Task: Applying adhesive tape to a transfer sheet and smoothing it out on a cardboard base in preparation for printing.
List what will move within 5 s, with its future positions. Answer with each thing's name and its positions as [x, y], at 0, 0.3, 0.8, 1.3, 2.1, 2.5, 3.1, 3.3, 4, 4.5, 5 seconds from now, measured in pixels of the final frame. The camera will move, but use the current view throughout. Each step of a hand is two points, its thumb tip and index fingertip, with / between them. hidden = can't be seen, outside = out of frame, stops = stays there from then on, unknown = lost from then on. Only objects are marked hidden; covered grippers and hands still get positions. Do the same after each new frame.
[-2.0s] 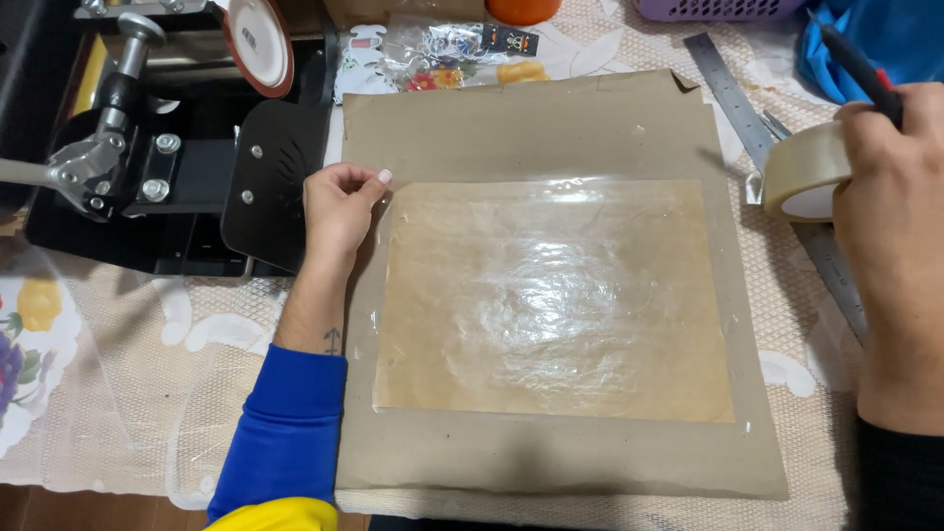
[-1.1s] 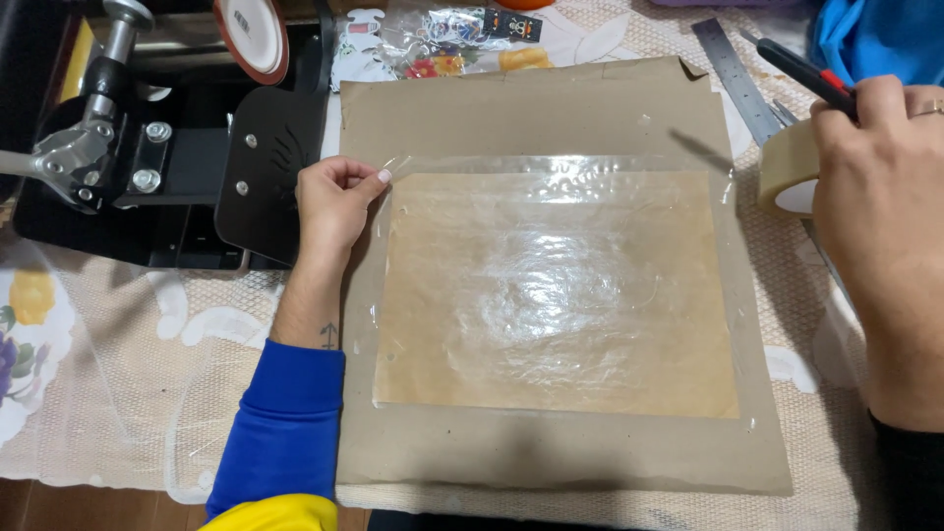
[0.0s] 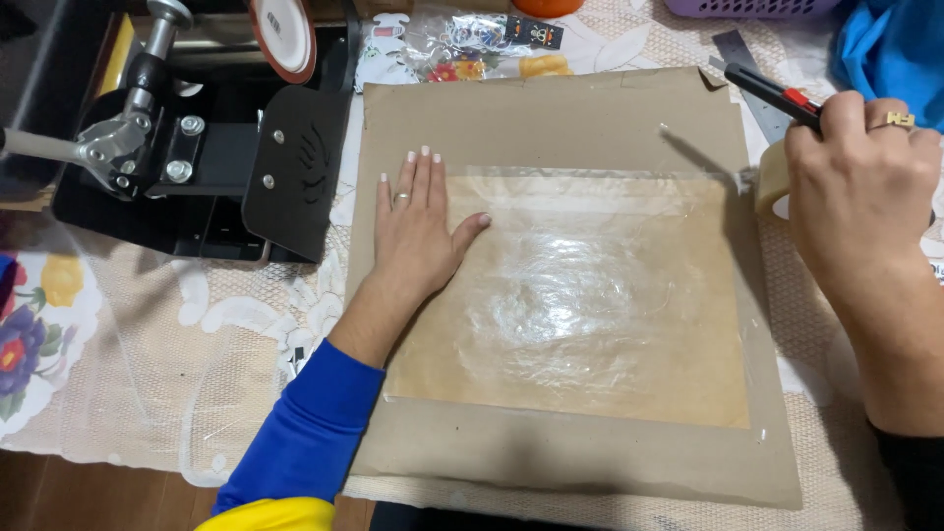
roll of clear packing tape: [774, 181] [785, 178] [792, 178] [832, 173] [832, 173] [832, 173] [832, 165] [842, 162] [911, 146] [838, 144] [694, 213]
black and red utility knife: [777, 96] [798, 88] [807, 97] outside [741, 214] [775, 271] outside outside outside outside [879, 167]
left hand: [486, 211]/[435, 148] [607, 242]/[541, 157] [782, 288]/[739, 181] [765, 283]/[750, 199] [711, 233]/[710, 220] [707, 231]/[700, 228] [704, 228]/[697, 225] [706, 227]/[697, 225] [654, 231]/[602, 156] [496, 226]/[417, 162] [596, 252]/[616, 239]
right hand: [835, 143]/[828, 167] [840, 138]/[843, 164] [840, 149]/[843, 163] outside [751, 255]/[756, 256] [800, 333]/[788, 287] [901, 175]/[914, 122] [920, 170]/[915, 122] outside [842, 180]/[841, 146] [728, 222]/[761, 186]

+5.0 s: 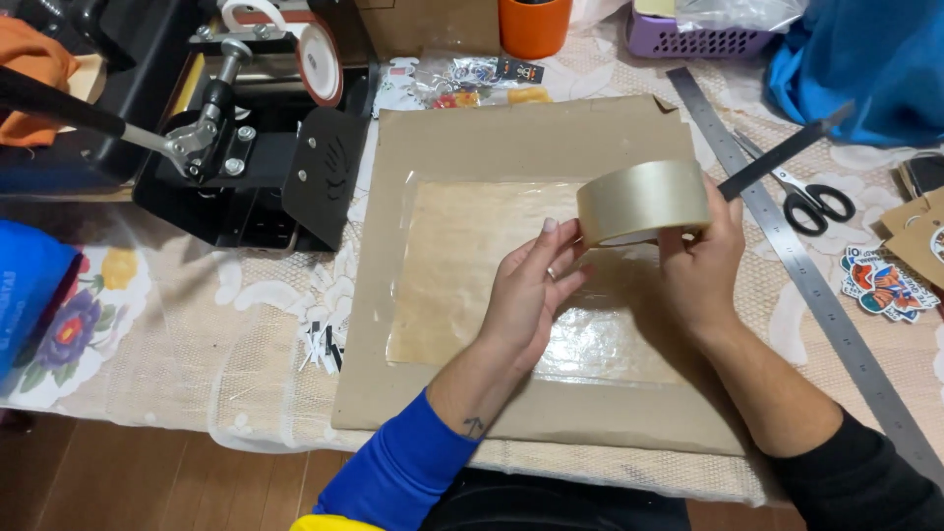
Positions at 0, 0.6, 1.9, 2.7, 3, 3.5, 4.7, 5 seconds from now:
roll of clear packing tape: [642, 204] [650, 199] [586, 259] [588, 230] [588, 230] [588, 230] [593, 233] [569, 219]
black and red utility knife: [773, 158] [723, 161] [652, 183] [590, 254] [603, 250] [679, 87] [695, 146] [715, 174]
left hand: [552, 223]/[576, 223] [614, 279]/[582, 235] [567, 290]/[539, 289] [603, 349]/[542, 320] [600, 342]/[541, 313] [594, 302]/[546, 287] [543, 267]/[572, 253] [562, 250]/[562, 227]
right hand: [667, 209]/[690, 178] [643, 220]/[646, 207] [613, 258]/[608, 221] [600, 342]/[581, 344] [591, 338]/[588, 334] [651, 154]/[656, 148] [674, 214]/[697, 156] [667, 232]/[662, 220]

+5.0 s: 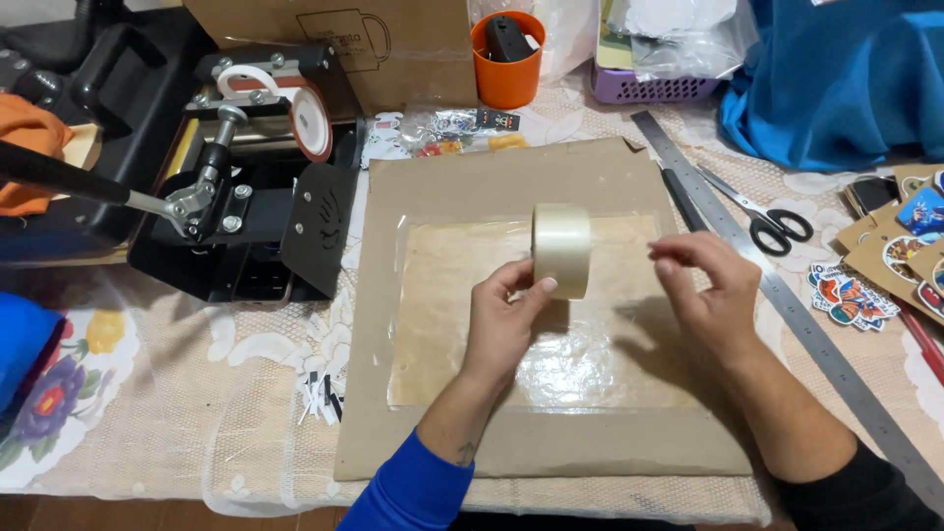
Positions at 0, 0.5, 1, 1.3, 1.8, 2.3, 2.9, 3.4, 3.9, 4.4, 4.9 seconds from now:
roll of clear packing tape: [562, 252] [586, 264] [613, 269] [632, 287] [639, 277] [618, 301] [610, 297] [601, 305] [600, 338] [569, 309] [564, 308]
left hand: [557, 281]/[555, 260] [591, 317]/[579, 289] [584, 299]/[586, 299] [576, 301]/[585, 301] [575, 300]/[591, 293] [591, 321]/[584, 270] [605, 320]/[582, 300] [551, 288]/[550, 292] [603, 409]/[592, 286] [591, 358]/[563, 302] [584, 356]/[567, 310]
right hand: [653, 259]/[648, 248] [611, 321]/[605, 285] [779, 278]/[630, 279] [782, 277]/[625, 294] [636, 396]/[606, 335] [586, 384]/[624, 350] [589, 367]/[601, 359] [560, 391]/[598, 361] [650, 422]/[612, 370] [623, 341]/[627, 325] [630, 327]/[629, 328]

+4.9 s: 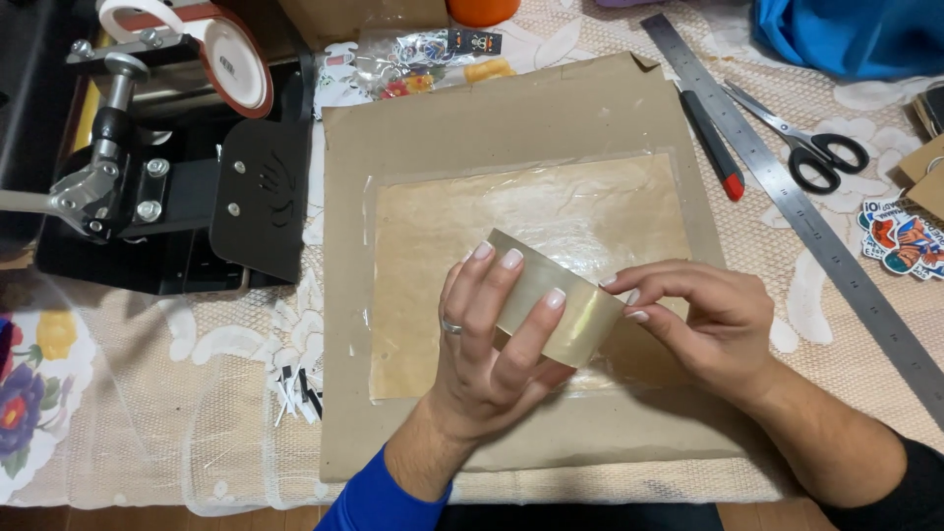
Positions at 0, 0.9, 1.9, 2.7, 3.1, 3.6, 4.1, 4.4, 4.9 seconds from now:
roll of clear packing tape: [550, 299] [565, 311] [559, 310] [578, 280] [609, 265] [594, 264] [588, 262] [613, 268] [612, 268]
left hand: [578, 352]/[553, 302] [582, 381]/[549, 267] [579, 372]/[560, 252] [551, 317]/[530, 249] [553, 298]/[546, 282] [548, 296]/[550, 305] [559, 299]/[559, 306] [575, 308]/[576, 310] [569, 302]/[573, 306]
right hand: [633, 308]/[632, 308] [597, 372]/[596, 349] [606, 321]/[603, 327] [587, 336]/[579, 313] [591, 328]/[601, 304] [591, 313]/[594, 288] [596, 301]/[628, 270] [602, 308]/[600, 313] [608, 303]/[601, 305]

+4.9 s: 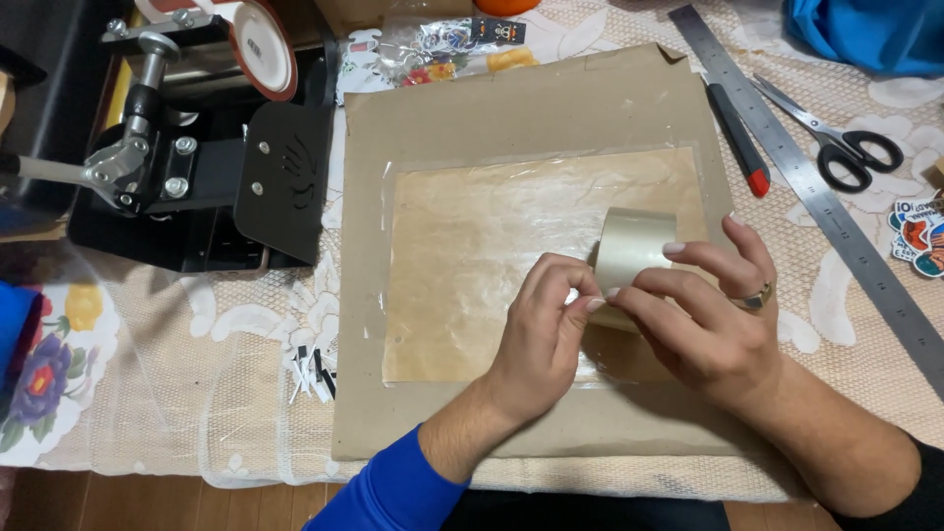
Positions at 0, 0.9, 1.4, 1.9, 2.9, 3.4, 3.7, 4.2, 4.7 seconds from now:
roll of clear packing tape: [636, 260] [610, 270] [774, 93] [843, 97] stops
left hand: [589, 293]/[593, 297] [560, 271]/[559, 272] [587, 303]/[571, 265] [515, 357]/[467, 287] [515, 362]/[464, 293] [512, 367]/[494, 307] [495, 370]/[518, 328] [491, 380]/[505, 371] [310, 385]/[263, 355]
right hand: [630, 295]/[622, 297] [596, 316]/[676, 214] [745, 147]/[755, 65] [482, 278]/[470, 227] [479, 216]/[525, 158] [452, 256]/[453, 201] [411, 281]/[388, 223] [413, 248]/[407, 181] [423, 386]/[391, 310]

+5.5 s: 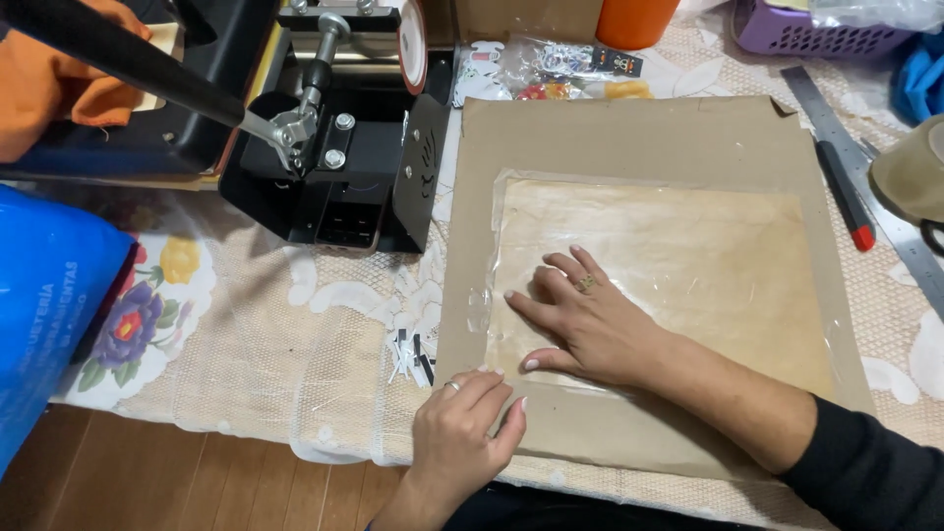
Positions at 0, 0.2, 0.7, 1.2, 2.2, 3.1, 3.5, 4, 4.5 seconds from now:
left hand: [516, 400]/[511, 395] [512, 395]/[510, 395] [518, 387]/[508, 397] [530, 374]/[510, 397] [617, 257]/[576, 197] [613, 250]/[579, 201] stops
right hand: [520, 370]/[505, 297] [503, 370]/[492, 293] [636, 370]/[648, 290] [701, 312]/[754, 240] [768, 231]/[803, 181] [784, 385]/[823, 299] [758, 332]/[814, 238] [744, 333]/[778, 264] [698, 331]/[717, 255]

